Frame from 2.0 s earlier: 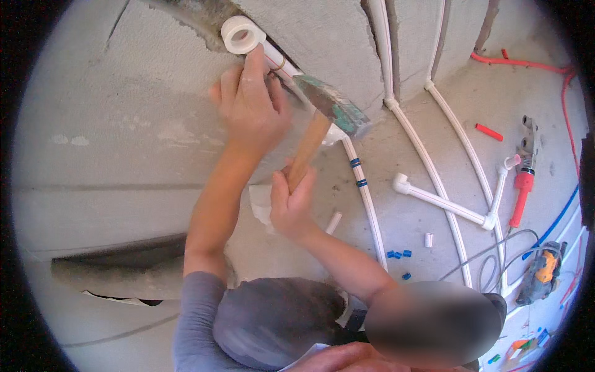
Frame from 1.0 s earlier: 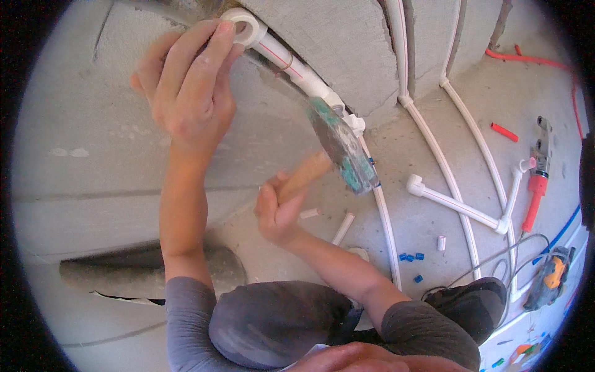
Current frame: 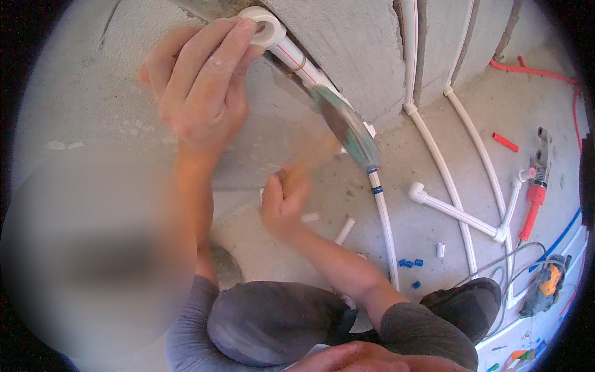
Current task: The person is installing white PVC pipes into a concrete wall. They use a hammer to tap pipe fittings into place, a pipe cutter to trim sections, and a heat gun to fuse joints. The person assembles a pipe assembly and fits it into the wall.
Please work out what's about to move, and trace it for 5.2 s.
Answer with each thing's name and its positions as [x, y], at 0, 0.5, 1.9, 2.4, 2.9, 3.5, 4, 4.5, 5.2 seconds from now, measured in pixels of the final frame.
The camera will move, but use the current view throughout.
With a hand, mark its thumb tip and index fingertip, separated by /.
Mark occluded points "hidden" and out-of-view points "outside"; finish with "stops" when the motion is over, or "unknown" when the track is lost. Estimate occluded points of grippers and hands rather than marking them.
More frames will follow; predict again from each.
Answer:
hammer with green head and wooden handle: [321, 152] [312, 142] [489, 369] [488, 365] [488, 365] [488, 365] hidden hidden hidden
small copper wire clip: hidden hidden [525, 336] [516, 318] [498, 288] hidden hidden hidden hidden
left hand: [252, 49]/[252, 27] [251, 50]/[251, 29] [499, 246]/[506, 243] [455, 248]/[469, 222] [505, 355]/[519, 348] [406, 222]/[403, 213] [345, 133]/[347, 132] [343, 124]/[340, 123] [337, 123]/[335, 122]
right hand: [268, 178]/[281, 166] [266, 174]/[278, 159] [459, 357]/[460, 360] [522, 329]/[523, 329] [531, 323]/[530, 318] [489, 337]/[497, 336] [488, 342]/[497, 338] [483, 345]/[491, 341] [482, 344]/[489, 341]

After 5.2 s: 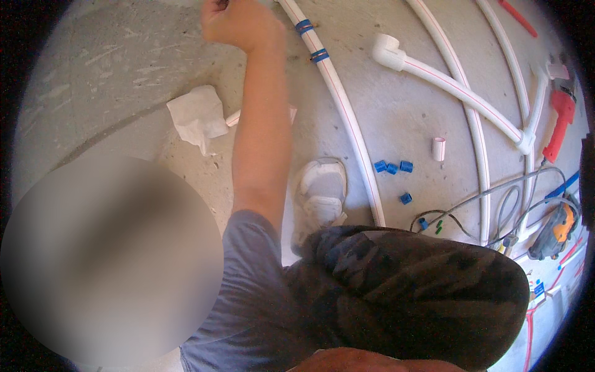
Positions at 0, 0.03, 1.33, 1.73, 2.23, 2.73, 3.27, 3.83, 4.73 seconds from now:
hammer with green head and wooden handle: hidden hidden [546, 144] outside outside outside [279, 35] [262, 32] [279, 40]
left hand: outside outside outside outside outside outside [199, 3]/outside [190, 5]/outside outside
right hand: [487, 280]/[495, 278] [488, 280]/[494, 277] [560, 171]/[566, 151] outside outside outside [260, 70]/[261, 72] [225, 61]/[243, 41] [254, 61]/[242, 59]

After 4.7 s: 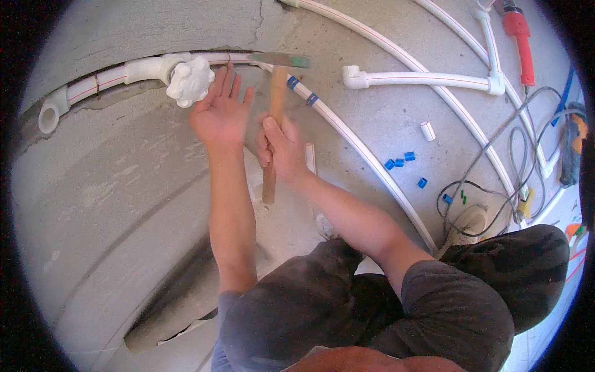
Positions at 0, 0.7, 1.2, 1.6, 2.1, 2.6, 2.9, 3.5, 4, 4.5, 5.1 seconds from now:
hammer with green head and wooden handle: [277, 104] [259, 103] [274, 108] [260, 115] [244, 102] [240, 117] [235, 107] [234, 108] [235, 108] [243, 112] [296, 107]
left hand: [212, 89]/[225, 68] [205, 95]/[226, 70] [161, 174]/[145, 157] [198, 97]/[177, 64] [199, 89]/[183, 58] [197, 88]/[180, 57] [198, 85]/[180, 54] [200, 86]/[181, 56] [195, 83]/[179, 55] [193, 83]/[179, 54] [216, 82]/[188, 63]
right hand: [267, 122]/[259, 122] [245, 123]/[253, 114] [252, 129]/[256, 124] [227, 131]/[237, 124] [234, 128]/[240, 122] [221, 129]/[226, 129] [221, 125]/[228, 124] [216, 126]/[224, 119] [221, 122]/[229, 117] [219, 122]/[227, 117] [276, 123]/[283, 118]

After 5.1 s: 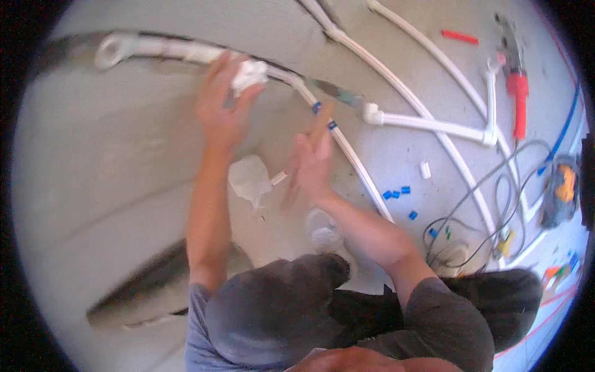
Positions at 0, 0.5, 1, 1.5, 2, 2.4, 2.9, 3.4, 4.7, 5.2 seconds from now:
hammer with green head and wooden handle: [319, 128] [528, 153] [537, 234] [526, 274] stops
short white pipe with red stripe: [315, 186] [315, 186] [315, 186] [310, 175] [487, 177] [539, 177] [428, 193] [431, 182] [369, 305] outside
pipe fusion welder with red handle: [517, 85] [517, 85] [517, 85] [517, 85] [517, 85] [517, 85] [517, 85] [517, 83] [439, 215] [168, 312]
gray power cord: [479, 184] [479, 184] [479, 184] [479, 184] [479, 184] [479, 184] [479, 184] [479, 184] [479, 184] [468, 200]
left hand: [260, 88]/[243, 62] [251, 68]/[227, 49] [128, 45]/[110, 45] [314, 180]/[303, 172] [473, 195]/[467, 178] [421, 267]/[408, 264] [438, 214]/[432, 205] [424, 210]/[420, 207] [468, 255]/[472, 231] [292, 319]/[284, 326]
right hand: [299, 138]/[305, 135] [508, 149]/[507, 136] [525, 245]/[529, 241] [504, 262]/[507, 261] [527, 206]/[516, 185] [531, 148]/[519, 149] [400, 184]/[402, 176] [510, 78]/[517, 81] [395, 249]/[423, 228] [491, 194]/[491, 175]

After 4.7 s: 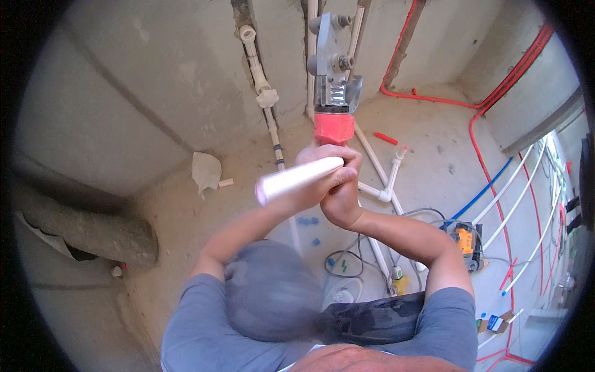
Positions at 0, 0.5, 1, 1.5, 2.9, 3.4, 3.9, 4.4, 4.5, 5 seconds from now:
short white pipe with red stripe: [299, 179] [278, 218] [363, 191] [403, 158] [308, 85] [286, 84] [296, 79] [304, 90] [300, 90] [288, 83]
pipe fusion welder with red handle: [334, 126] [242, 107] [318, 102] [248, 162] [202, 140] [196, 130] [234, 121] [245, 107] [241, 100] [237, 96]
gray power cord: [349, 256] [367, 239] [340, 252] stops
left hand: [351, 175]/[351, 157] [266, 157]/[267, 148] [316, 156]/[321, 141] [244, 171]/[234, 152] [205, 149]/[200, 146] [209, 134]/[203, 129] [246, 123]/[238, 119] [251, 110]/[241, 109] [249, 104]/[239, 104] [247, 101]/[239, 101]
right hand: [312, 180]/[328, 153] [384, 236]/[386, 223] [324, 185]/[332, 159] [396, 164]/[389, 164] [294, 97]/[303, 99] [280, 89]/[292, 82] [284, 81]/[298, 68] [286, 89]/[298, 79] [286, 89]/[299, 81] [279, 86]/[291, 78]

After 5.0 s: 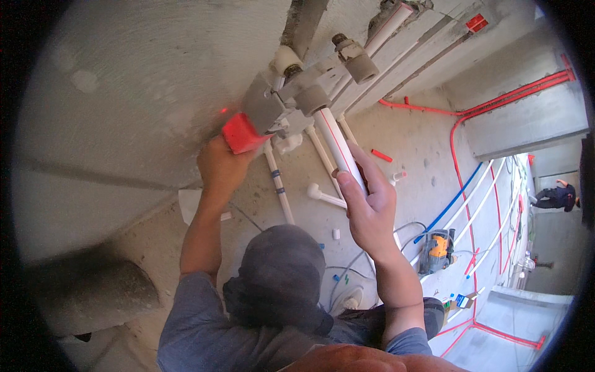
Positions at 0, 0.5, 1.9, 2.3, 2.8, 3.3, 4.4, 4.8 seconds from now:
pipe fusion welder with red handle: [242, 133] [240, 138] [236, 151] [233, 151] [237, 147] [239, 145] [253, 143] [261, 139]
left hand: [259, 144]/[243, 138] [255, 152]/[242, 138] [253, 155]/[241, 136] [246, 153]/[236, 135] [252, 145]/[235, 127] [247, 156]/[224, 135] [253, 157]/[239, 133] [270, 151]/[257, 134]
right hand: [343, 174]/[348, 149] [340, 175]/[350, 148] [334, 173]/[340, 144] [332, 168]/[341, 141] [332, 165]/[342, 141] [329, 164]/[340, 140] [329, 163]/[342, 137] [327, 163]/[342, 131]

